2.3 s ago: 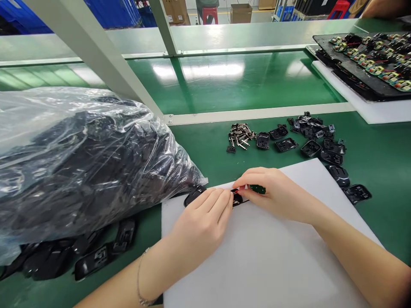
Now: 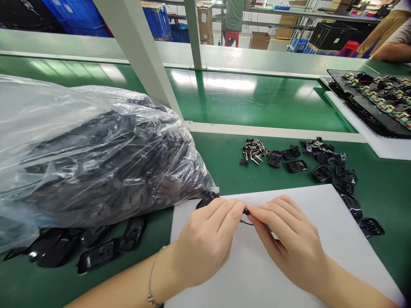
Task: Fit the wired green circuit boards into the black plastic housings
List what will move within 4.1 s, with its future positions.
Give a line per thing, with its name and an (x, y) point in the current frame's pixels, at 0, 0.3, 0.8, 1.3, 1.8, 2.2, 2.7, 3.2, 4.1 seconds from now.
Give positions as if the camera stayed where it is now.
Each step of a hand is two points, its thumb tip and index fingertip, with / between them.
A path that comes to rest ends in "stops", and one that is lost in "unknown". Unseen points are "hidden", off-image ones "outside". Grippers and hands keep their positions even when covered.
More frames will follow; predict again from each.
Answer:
black plastic housing: (243, 211) (243, 208) (245, 209) (245, 208) (243, 205) (240, 211) (239, 214) (241, 216) (242, 220)
left hand: (231, 215)/(250, 209) (230, 213)/(247, 206) (236, 214)/(251, 208) (232, 217)/(248, 206) (239, 207)/(249, 197) (240, 217)/(250, 203) (240, 217)/(252, 206) (249, 221)/(256, 206) (249, 220)/(259, 216)
right hand: (255, 215)/(245, 216) (255, 214)/(244, 212) (258, 213)/(248, 215) (258, 213)/(248, 213) (258, 206)/(249, 207) (260, 208)/(251, 208) (257, 213)/(249, 215) (257, 211)/(250, 218) (253, 225)/(252, 215)

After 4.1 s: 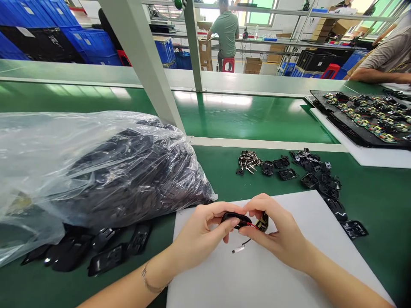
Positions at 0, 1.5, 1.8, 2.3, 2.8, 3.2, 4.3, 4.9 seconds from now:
black plastic housing: (236, 219) (235, 214) (237, 231) (236, 228) stops
wired green circuit board: (262, 222) (264, 218) (266, 223) (259, 215) hidden hidden hidden hidden
left hand: (241, 219)/(250, 216) (236, 212)/(240, 204) (237, 226)/(245, 230) (230, 221)/(236, 230) (231, 236)/(237, 236) (228, 230)/(235, 237) (233, 238)/(237, 235) (235, 240)/(238, 237)
right hand: (245, 224)/(244, 215) (252, 217)/(250, 215) (256, 231)/(255, 227) (250, 240)/(249, 241) (244, 233)/(243, 238) (245, 230)/(246, 238) (247, 235)/(248, 245) (247, 235)/(251, 248)

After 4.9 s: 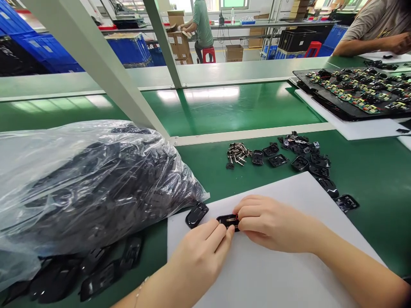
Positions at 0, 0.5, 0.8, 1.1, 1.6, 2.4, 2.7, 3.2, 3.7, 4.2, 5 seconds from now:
black plastic housing: (228, 222) (231, 221) (234, 223) (236, 226) (238, 229) (239, 233) (231, 244) (230, 244) (230, 244) (230, 244) (239, 226)
small black plastic clip: hidden hidden hidden hidden hidden (335, 160) (315, 167) (233, 231) (213, 222) (212, 233) (241, 225)
left hand: (227, 236)/(233, 232) (225, 237)/(229, 235) (225, 232)/(232, 232) (228, 235)/(236, 235) (225, 238)/(237, 236) (233, 244)/(241, 242) (231, 243)/(237, 236) (227, 245)/(230, 223) (211, 222)/(208, 209) (214, 234)/(212, 226) (240, 232)/(242, 230)
right hand: (241, 229)/(247, 240) (242, 227)/(245, 241) (262, 182)/(258, 191) (288, 147)/(292, 151) (334, 123)/(328, 125) (332, 155)/(329, 154) (320, 173)/(311, 165) (233, 238)/(235, 231) (219, 224)/(200, 230) (201, 234)/(225, 230) (250, 226)/(242, 225)

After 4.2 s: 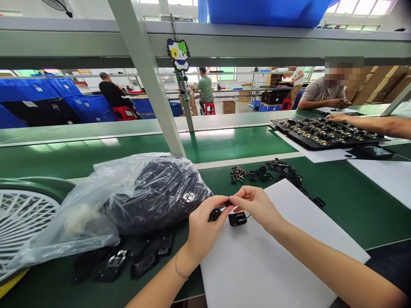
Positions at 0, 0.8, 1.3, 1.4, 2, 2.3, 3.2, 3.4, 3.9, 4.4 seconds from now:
black plastic housing: (238, 219) (243, 215) (244, 214) (244, 213) (245, 213) (244, 214) (238, 214) (241, 212) (239, 212) (237, 212)
small black plastic clip: (229, 203) (244, 215) (245, 214) (245, 213) (245, 214) (244, 215) stops
left hand: (229, 206)/(229, 199) (243, 216)/(245, 219) (243, 215)/(245, 218) (243, 215)/(245, 218) (239, 219)/(244, 219) (237, 222)/(243, 220) (233, 227)/(243, 218) (234, 226)/(244, 217) (233, 225)/(243, 219) (231, 226)/(241, 220)
right hand: (225, 198)/(235, 203) (250, 216)/(244, 215) (248, 209)/(246, 215) (248, 210)/(247, 217) (248, 211)/(247, 216) (251, 216)/(247, 216) (250, 219)/(245, 223) (251, 218)/(246, 223) (250, 215)/(246, 221) (249, 218)/(242, 216)

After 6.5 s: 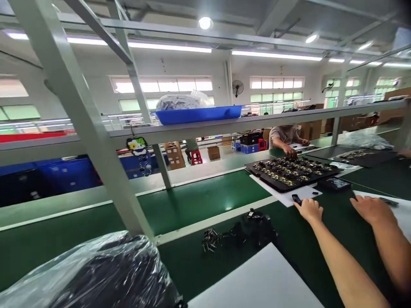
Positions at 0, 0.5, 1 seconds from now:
black plastic housing: (297, 200) (288, 202) (288, 202)
right hand: (291, 190)/(293, 188) (292, 279)/(278, 260) (263, 245)/(259, 240)

